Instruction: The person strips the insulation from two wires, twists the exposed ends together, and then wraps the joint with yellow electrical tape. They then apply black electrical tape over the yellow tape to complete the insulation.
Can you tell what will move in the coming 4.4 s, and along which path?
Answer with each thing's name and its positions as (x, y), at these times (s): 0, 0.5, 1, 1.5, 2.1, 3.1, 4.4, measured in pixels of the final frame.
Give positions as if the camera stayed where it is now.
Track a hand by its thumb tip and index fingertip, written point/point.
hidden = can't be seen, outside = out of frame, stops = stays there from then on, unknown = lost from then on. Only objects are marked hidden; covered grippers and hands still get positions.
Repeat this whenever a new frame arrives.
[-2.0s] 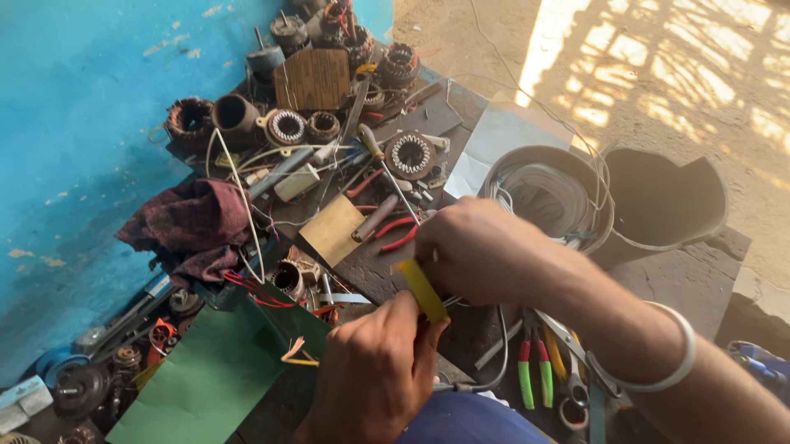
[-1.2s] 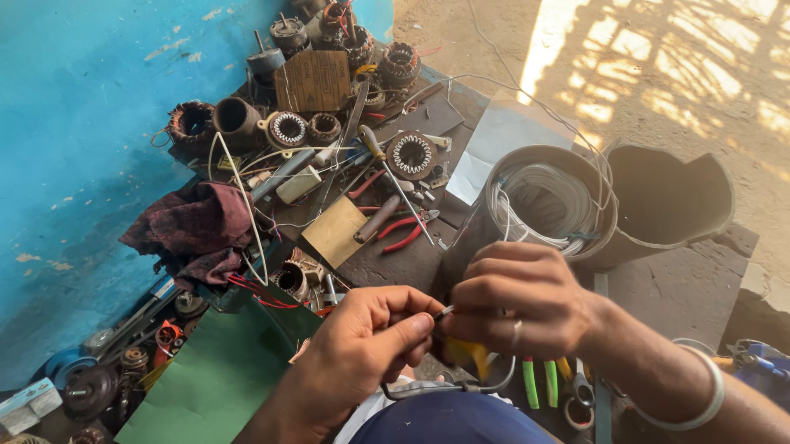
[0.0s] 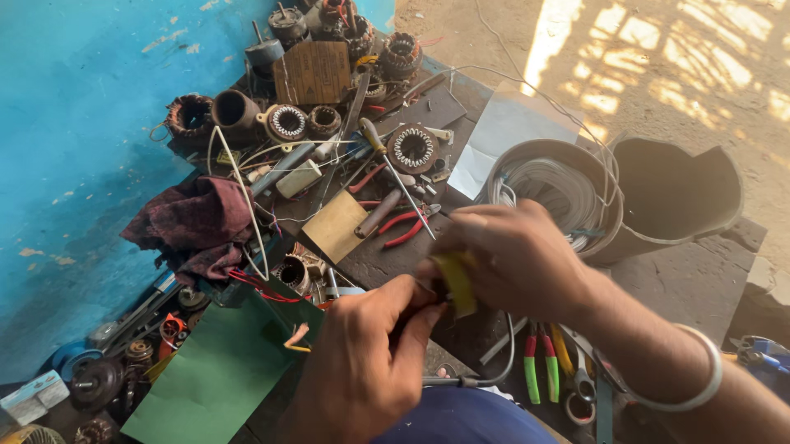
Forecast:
yellow tape strip: (457, 282) (422, 286) (453, 325) (417, 268) (424, 338) (422, 303) (381, 336)
grey cable with spliced wires: (439, 300) (439, 303) (440, 321) (456, 328) (422, 328) (416, 323) (417, 322)
black tape strip: hidden hidden hidden (441, 300) hidden hidden (406, 314)
left hand: (433, 321)/(431, 312) (411, 336)/(408, 307) (423, 350)/(430, 318) (436, 346)/(441, 335) (407, 326)/(407, 309) (419, 284)/(418, 300) (394, 304)/(385, 295)
right hand: (435, 274)/(440, 263) (425, 282)/(430, 278) (458, 345)/(433, 292) (438, 283)/(438, 271) (444, 314)/(440, 306) (445, 317)/(447, 306) (439, 312)/(429, 310)

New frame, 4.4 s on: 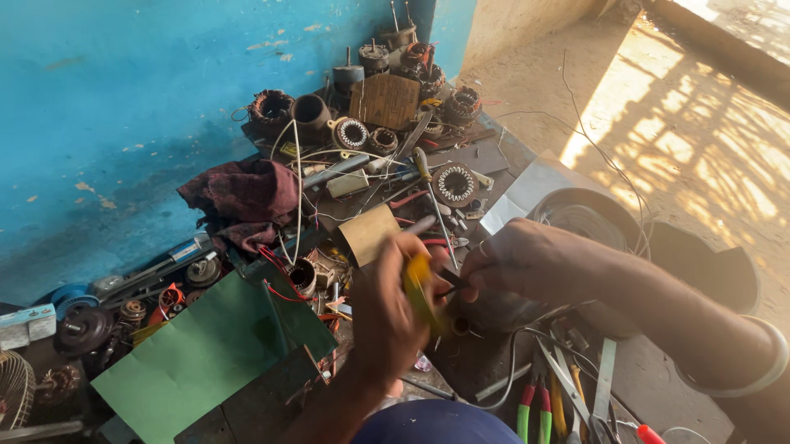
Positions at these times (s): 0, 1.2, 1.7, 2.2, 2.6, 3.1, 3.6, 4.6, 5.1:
yellow tape strip: (422, 291) (409, 250) (485, 342) (490, 312) (467, 265) (471, 338) (446, 254) (407, 238) (431, 321)
grey cable with spliced wires: (454, 290) (448, 303) (447, 312) (491, 295) (448, 317) (461, 309) (449, 311) (441, 311) (446, 317)
black tape strip: (449, 276) (441, 281) (447, 295) (448, 273) (449, 257) (431, 259) (412, 261) (394, 258) (400, 267)
left hand: (442, 264)/(433, 258) (439, 265)/(437, 270) (424, 261)/(433, 259) (470, 298)/(457, 275) (462, 279)/(461, 292) (453, 330)/(451, 292) (442, 265)/(439, 280) (429, 266)/(423, 268) (427, 286)/(436, 288)
right hand: (475, 286)/(464, 289) (474, 291)/(465, 298) (487, 307)/(465, 299) (494, 291)/(493, 297) (471, 318)/(459, 302) (484, 299)/(483, 308) (474, 316)/(461, 307) (483, 308)/(469, 311) (470, 327)/(448, 319)

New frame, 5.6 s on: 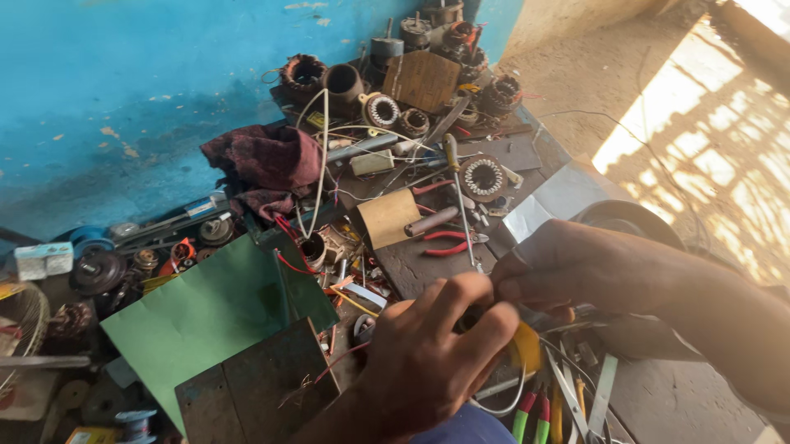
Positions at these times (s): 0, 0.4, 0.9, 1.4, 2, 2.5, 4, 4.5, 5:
yellow tape strip: (523, 345) (445, 250) (463, 341) (403, 258) (470, 368) (396, 234) (387, 267) (445, 336) (524, 370)
grey cable with spliced wires: (491, 306) (450, 310) (440, 315) (451, 309) (452, 320) (446, 314) (427, 326) (419, 318) (474, 309)
black tape strip: (427, 249) (432, 242) (443, 321) (423, 255) (447, 348) (413, 263) (395, 279) (402, 274) (411, 268)
left hand: (493, 330)/(499, 306) (459, 267)/(453, 274) (438, 323)/(438, 270) (453, 255)/(445, 274) (433, 306)/(434, 250) (441, 257)/(431, 275) (418, 290)/(411, 281) (406, 271)/(424, 275) (483, 328)/(464, 307)
right hand: (509, 304)/(482, 295) (472, 317)/(459, 292) (481, 305)/(460, 312) (486, 309)/(472, 306) (498, 321)/(473, 318) (478, 306)/(464, 308) (476, 327)/(460, 321) (455, 326)/(458, 314) (529, 327)/(467, 314)

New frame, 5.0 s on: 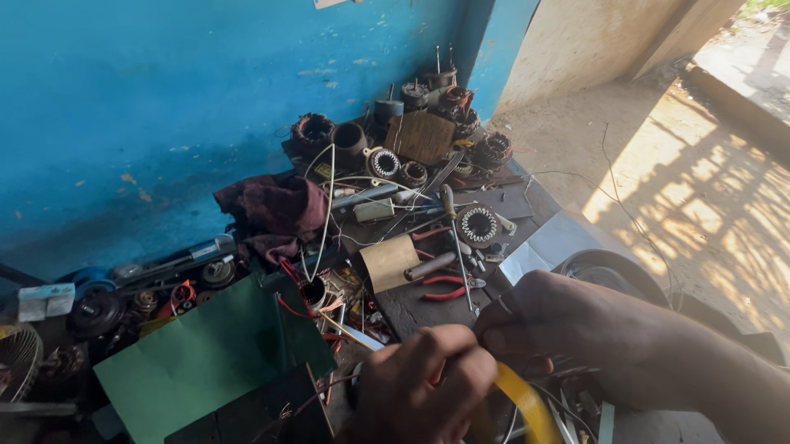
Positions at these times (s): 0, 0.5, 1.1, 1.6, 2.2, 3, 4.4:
yellow tape strip: (525, 398) (480, 305) (478, 366) (426, 266) (454, 400) (416, 297) (449, 425)
grey cable with spliced wires: (479, 343) (440, 360) (445, 355) (447, 355) (442, 353) (431, 362) (438, 366)
black tape strip: (419, 305) (428, 298) (422, 290) (417, 283) (466, 359) hidden (441, 379)
left hand: (487, 359)/(469, 338) (463, 326)/(462, 341) (445, 375)/(455, 328) (446, 305)/(444, 309) (445, 359)/(440, 316) (425, 296)/(437, 316) (432, 379)/(446, 339)
right hand: (529, 361)/(472, 348) (467, 360)/(453, 333) (503, 349)/(505, 346) (479, 369)/(472, 352) (497, 346)/(491, 343) (453, 372)/(446, 354) (499, 368)/(476, 349)

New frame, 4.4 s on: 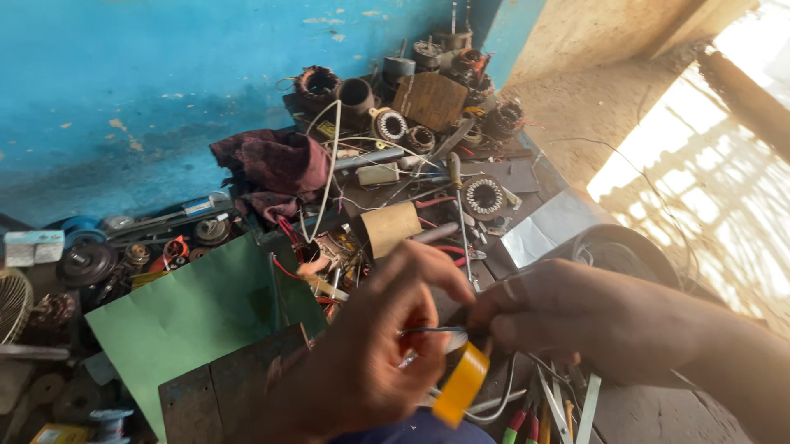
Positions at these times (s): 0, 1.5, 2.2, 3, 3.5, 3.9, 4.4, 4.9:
yellow tape strip: (460, 385) (429, 368) (446, 404) (445, 248) (443, 387) (444, 373) (495, 390) (537, 389)
grey cable with spliced wires: (444, 329) (487, 344) (450, 346) (451, 334) (479, 343) (485, 332) (475, 326) (391, 393)
black tape strip: (454, 339) (465, 362) (443, 327) (471, 260) (475, 345) (491, 331) (482, 323) (450, 319)
left hand: (444, 339)/(463, 299) (464, 326)/(468, 301) (433, 338)/(447, 290) (473, 295)/(446, 304) (469, 359)/(462, 342) (441, 340)/(432, 348) (441, 345)/(417, 346) (395, 298)/(393, 312)
right hand: (508, 335)/(484, 316) (513, 338)/(489, 340) (480, 360)/(456, 338) (481, 344)/(471, 313) (495, 375)/(478, 361) (467, 396)/(481, 347) (428, 373)/(442, 357) (586, 403)/(549, 403)

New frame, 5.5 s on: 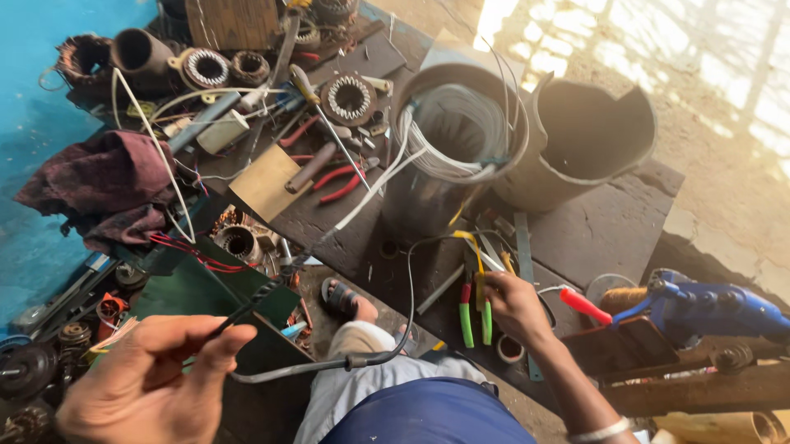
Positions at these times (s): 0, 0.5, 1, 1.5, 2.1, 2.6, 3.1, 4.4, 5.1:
yellow tape strip: (475, 259) (503, 266) (476, 276) (476, 276) (476, 276) (476, 276) (476, 276) (476, 276) hidden
grey cable with spliced wires: (259, 296) (271, 286) (291, 291) (254, 251) (235, 258) (203, 250) (163, 309) (178, 268) (200, 291)
black tape strip: (265, 290) (278, 279) (275, 263) (272, 239) (255, 242) (226, 234) hidden hidden hidden
roll of black electrical tape: (510, 349) (510, 349) (507, 344) (325, 293) (176, 292) (178, 318) (130, 267) (164, 297) (127, 207)
left hand: (238, 327)/(216, 321) (221, 312)/(240, 317) (265, 314)/(261, 309) (176, 321)/(177, 315) (127, 325)/(113, 285) (132, 291)/(126, 288) (176, 318)/(131, 324) (155, 298)/(149, 264) (185, 322)/(177, 310)
right hand: (487, 286)/(481, 273) (505, 307)/(511, 294) (497, 355)/(510, 351) (353, 299)/(343, 289) (227, 319)/(214, 303) (216, 370)/(215, 320) (165, 291)/(214, 270) (196, 251)/(236, 255) (171, 273)/(231, 246)

